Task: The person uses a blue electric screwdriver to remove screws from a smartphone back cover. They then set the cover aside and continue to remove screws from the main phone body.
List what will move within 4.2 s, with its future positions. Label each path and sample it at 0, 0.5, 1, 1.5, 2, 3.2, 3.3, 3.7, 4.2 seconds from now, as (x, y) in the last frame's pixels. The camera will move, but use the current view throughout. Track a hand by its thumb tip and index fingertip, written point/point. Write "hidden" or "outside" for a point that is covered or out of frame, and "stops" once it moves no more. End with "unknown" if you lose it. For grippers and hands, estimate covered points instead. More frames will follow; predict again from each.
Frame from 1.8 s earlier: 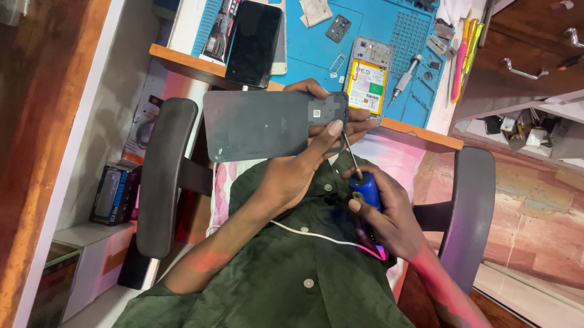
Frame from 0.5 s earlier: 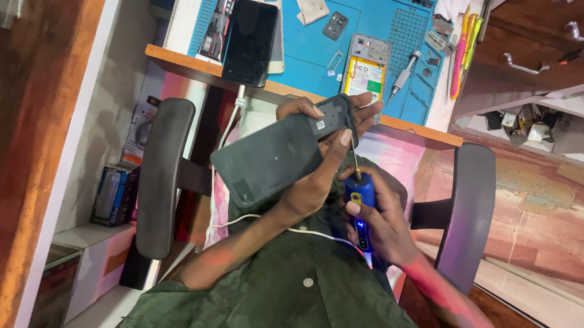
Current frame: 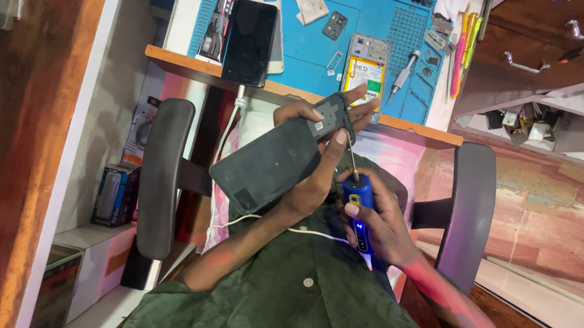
dark gray phone back cover: (279, 159) (284, 165) (285, 168) (286, 178) (275, 166) (281, 169) (283, 168) (286, 171) (291, 179)
left hand: (343, 131)/(351, 95) (341, 133)/(336, 112) (341, 133)/(326, 121) (340, 139)/(325, 126) (338, 133)/(315, 126) (344, 136)/(318, 123) (345, 135)/(320, 122) (344, 133)/(320, 124) (355, 138)/(337, 122)

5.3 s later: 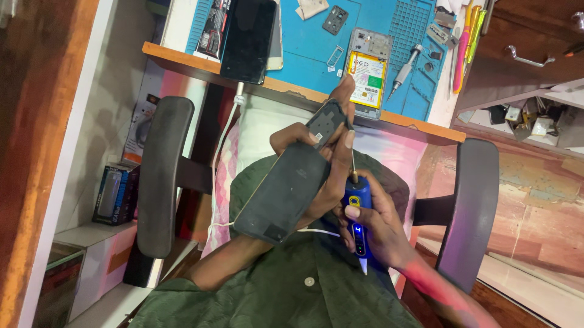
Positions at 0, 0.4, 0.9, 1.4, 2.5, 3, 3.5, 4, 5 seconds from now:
dark gray phone back cover: (290, 178) (292, 179) (293, 181) (295, 182) (247, 90) (258, 90) (264, 91) (265, 88) (269, 94)
blue electric screwdriver: (357, 201) (356, 202) (356, 202) (356, 202) (344, 210) (345, 207) (349, 205) (348, 207) (352, 194)
left hand: (350, 139)/(351, 108) (348, 147)/(347, 134) (337, 152)/(344, 133) (335, 165)/(347, 139) (268, 86)/(304, 113) (275, 77)/(305, 113) (278, 78)/(307, 115) (278, 84)/(303, 118) (280, 82)/(304, 113)
right hand: (349, 211)/(343, 178) (348, 212)/(342, 178) (348, 213)/(341, 177) (348, 212)/(339, 179) (332, 222)/(326, 191) (332, 218)/(327, 190) (335, 219)/(329, 188) (335, 220)/(329, 194) (337, 204)/(335, 180)

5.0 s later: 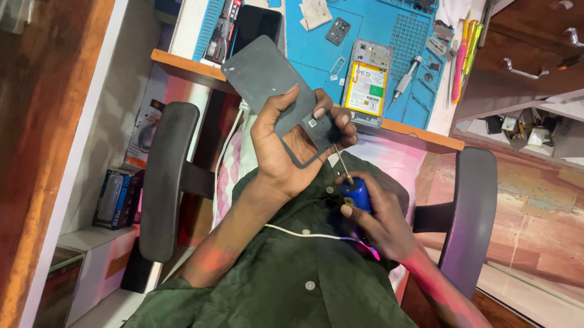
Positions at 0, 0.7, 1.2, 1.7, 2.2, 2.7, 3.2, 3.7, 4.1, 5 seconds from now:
dark gray phone back cover: (277, 98) (288, 101) (287, 96) (287, 129) (300, 175) (304, 167) (278, 150) (271, 152) (275, 150) (282, 160)
blue electric screwdriver: (356, 198) (358, 203) (361, 208) (369, 198) (369, 200) (381, 194) (379, 196) (364, 199) stops
left hand: (288, 86)/(311, 117) (291, 87)/(320, 115) (284, 87)/(317, 126) (353, 145)/(356, 90) (365, 152)/(353, 141) (373, 161)/(361, 142) (346, 153)/(339, 127) (346, 150)/(332, 121) (350, 147)/(334, 120) (354, 147)/(337, 124)
right hand: (341, 208)/(339, 184) (345, 213)/(341, 189) (349, 217)/(341, 192) (355, 204)/(353, 181) (356, 202)/(360, 174) (366, 197)/(373, 171) (367, 200)/(369, 167) (350, 208)/(348, 181) (353, 204)/(356, 174) (349, 203)/(348, 180)

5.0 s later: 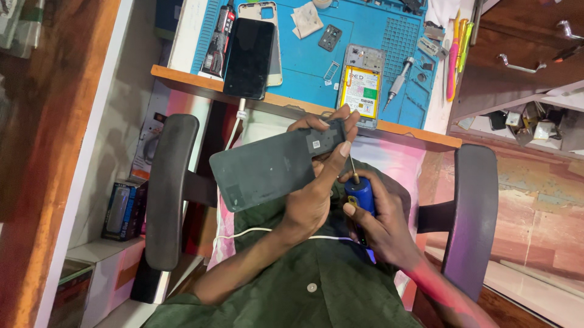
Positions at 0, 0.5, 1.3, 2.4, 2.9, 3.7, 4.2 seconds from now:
dark gray phone back cover: (276, 166) (284, 147) (270, 127) (271, 122) (265, 116) (265, 101) (275, 97)
blue electric screwdriver: (360, 200) (371, 190) (367, 194) (368, 189) (367, 187) (356, 193) (368, 189)
left hand: (346, 149)/(327, 127) (350, 152)/(341, 126) (321, 140)/(332, 125) (322, 141)/(337, 122) (310, 140)/(334, 130) (309, 130)/(319, 100) (321, 134)/(333, 126)
right hand: (346, 205)/(344, 182) (356, 196)/(358, 169) (353, 202)/(355, 172) (354, 199)/(355, 171) (356, 197)/(360, 165) (346, 202)/(348, 169) (358, 198)/(362, 163)

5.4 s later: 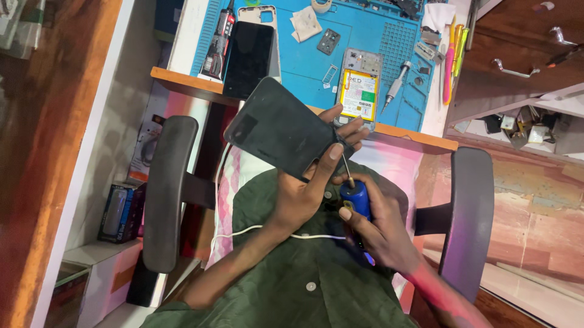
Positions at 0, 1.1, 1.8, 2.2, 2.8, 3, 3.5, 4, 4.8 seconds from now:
dark gray phone back cover: (285, 131) (291, 164) (293, 184) (270, 180) (285, 179) (290, 181) (288, 184) (289, 176) (287, 177)
left hand: (336, 147)/(338, 109) (339, 152)/(333, 140) (336, 150)/(323, 153) (333, 151)/(324, 109) (335, 154)/(346, 138) (333, 152)/(337, 147) (337, 152)/(335, 144) (336, 152)/(352, 125) (332, 150)/(339, 129)

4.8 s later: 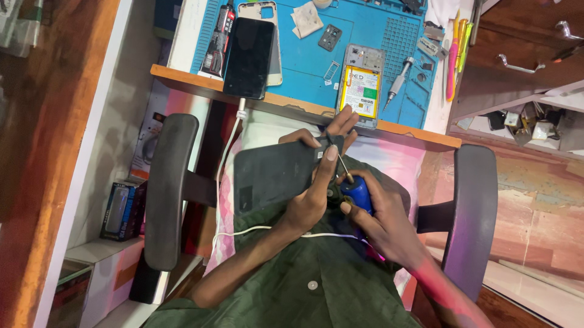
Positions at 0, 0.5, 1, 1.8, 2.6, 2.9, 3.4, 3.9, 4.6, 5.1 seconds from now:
dark gray phone back cover: (287, 174) (287, 174) (285, 164) (286, 167) (283, 170) (280, 173) (286, 177) (273, 142) (268, 117) (269, 117)
left hand: (331, 147)/(339, 125) (335, 150)/(341, 118) (337, 149)/(348, 128) (334, 147)/(330, 137) (330, 144)/(318, 140) (329, 145)/(311, 140) (332, 147)/(314, 141) (333, 150)/(316, 127) (323, 154)/(311, 121) (322, 154)/(310, 121)
right hand: (342, 204)/(344, 180) (342, 203)/(343, 180) (344, 203)/(346, 178) (343, 202)/(343, 179) (341, 202)/(343, 180) (340, 202)/(343, 180) (341, 202)/(344, 179) (350, 198)/(359, 166) (354, 202)/(359, 167) (354, 200)/(362, 165)

